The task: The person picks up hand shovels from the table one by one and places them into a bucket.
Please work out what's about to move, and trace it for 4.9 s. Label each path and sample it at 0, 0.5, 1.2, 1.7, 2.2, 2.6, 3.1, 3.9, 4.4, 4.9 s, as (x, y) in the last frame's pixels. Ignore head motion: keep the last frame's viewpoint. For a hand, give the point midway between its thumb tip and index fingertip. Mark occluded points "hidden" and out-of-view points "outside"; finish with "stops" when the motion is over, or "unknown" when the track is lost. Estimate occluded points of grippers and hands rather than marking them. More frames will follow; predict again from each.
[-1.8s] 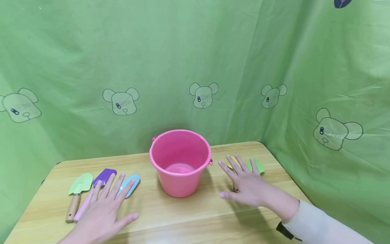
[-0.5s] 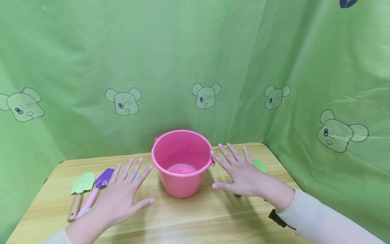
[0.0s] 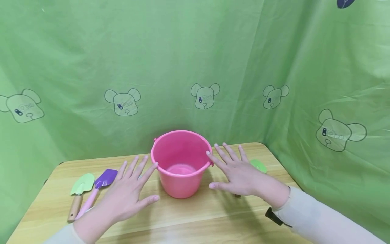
left hand: (167, 179) (174, 176) (180, 177) (182, 176) (184, 176) (186, 176) (187, 178) (183, 177) stops
right hand: (218, 167) (217, 169) (214, 170) (211, 169) (202, 169) (198, 169) (198, 173) (201, 177) stops

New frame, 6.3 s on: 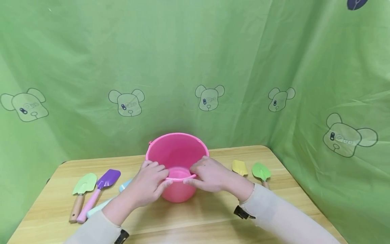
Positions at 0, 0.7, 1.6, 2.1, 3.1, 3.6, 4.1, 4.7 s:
left hand: (179, 181) (178, 183) (179, 185) (179, 185) (178, 178) (170, 172) (155, 169) (143, 172)

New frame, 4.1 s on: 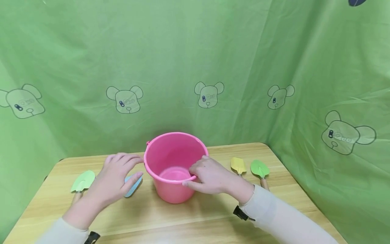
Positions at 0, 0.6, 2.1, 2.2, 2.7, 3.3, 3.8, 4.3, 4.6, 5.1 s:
light blue hand shovel: (129, 188) (129, 188) (129, 188) (129, 188) (129, 188) (118, 193) stops
left hand: (154, 167) (142, 170) (131, 189) (131, 190) (128, 194) (128, 197) stops

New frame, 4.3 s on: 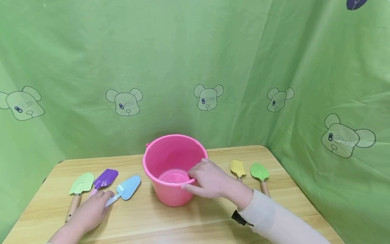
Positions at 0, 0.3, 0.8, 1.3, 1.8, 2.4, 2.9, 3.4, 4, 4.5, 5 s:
left hand: (124, 199) (124, 200) (123, 200) (122, 199) (120, 201) (121, 200) (121, 200) (119, 196) (120, 191) (124, 184) (127, 179)

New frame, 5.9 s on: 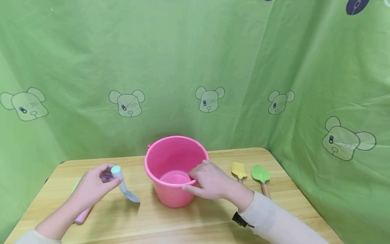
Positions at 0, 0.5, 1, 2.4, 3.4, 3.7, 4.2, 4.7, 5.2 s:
light blue hand shovel: (123, 186) (122, 177) (119, 165) (131, 141) (149, 147) (155, 152) (166, 160) (172, 164) (176, 166)
left hand: (132, 173) (131, 163) (127, 151) (138, 124) (154, 133) (161, 138) (173, 146) (180, 150) (186, 153)

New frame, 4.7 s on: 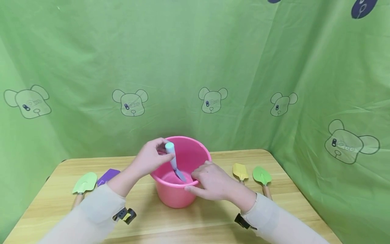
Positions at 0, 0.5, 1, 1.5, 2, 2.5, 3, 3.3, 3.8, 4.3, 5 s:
light blue hand shovel: (174, 165) (179, 166) (182, 166) (185, 167) (186, 169) (182, 169) (180, 175) (179, 175) (179, 176) stops
left hand: (183, 151) (188, 154) (192, 154) (194, 156) (195, 158) (191, 162) (186, 169) (185, 171) (183, 173) (183, 176) (182, 177)

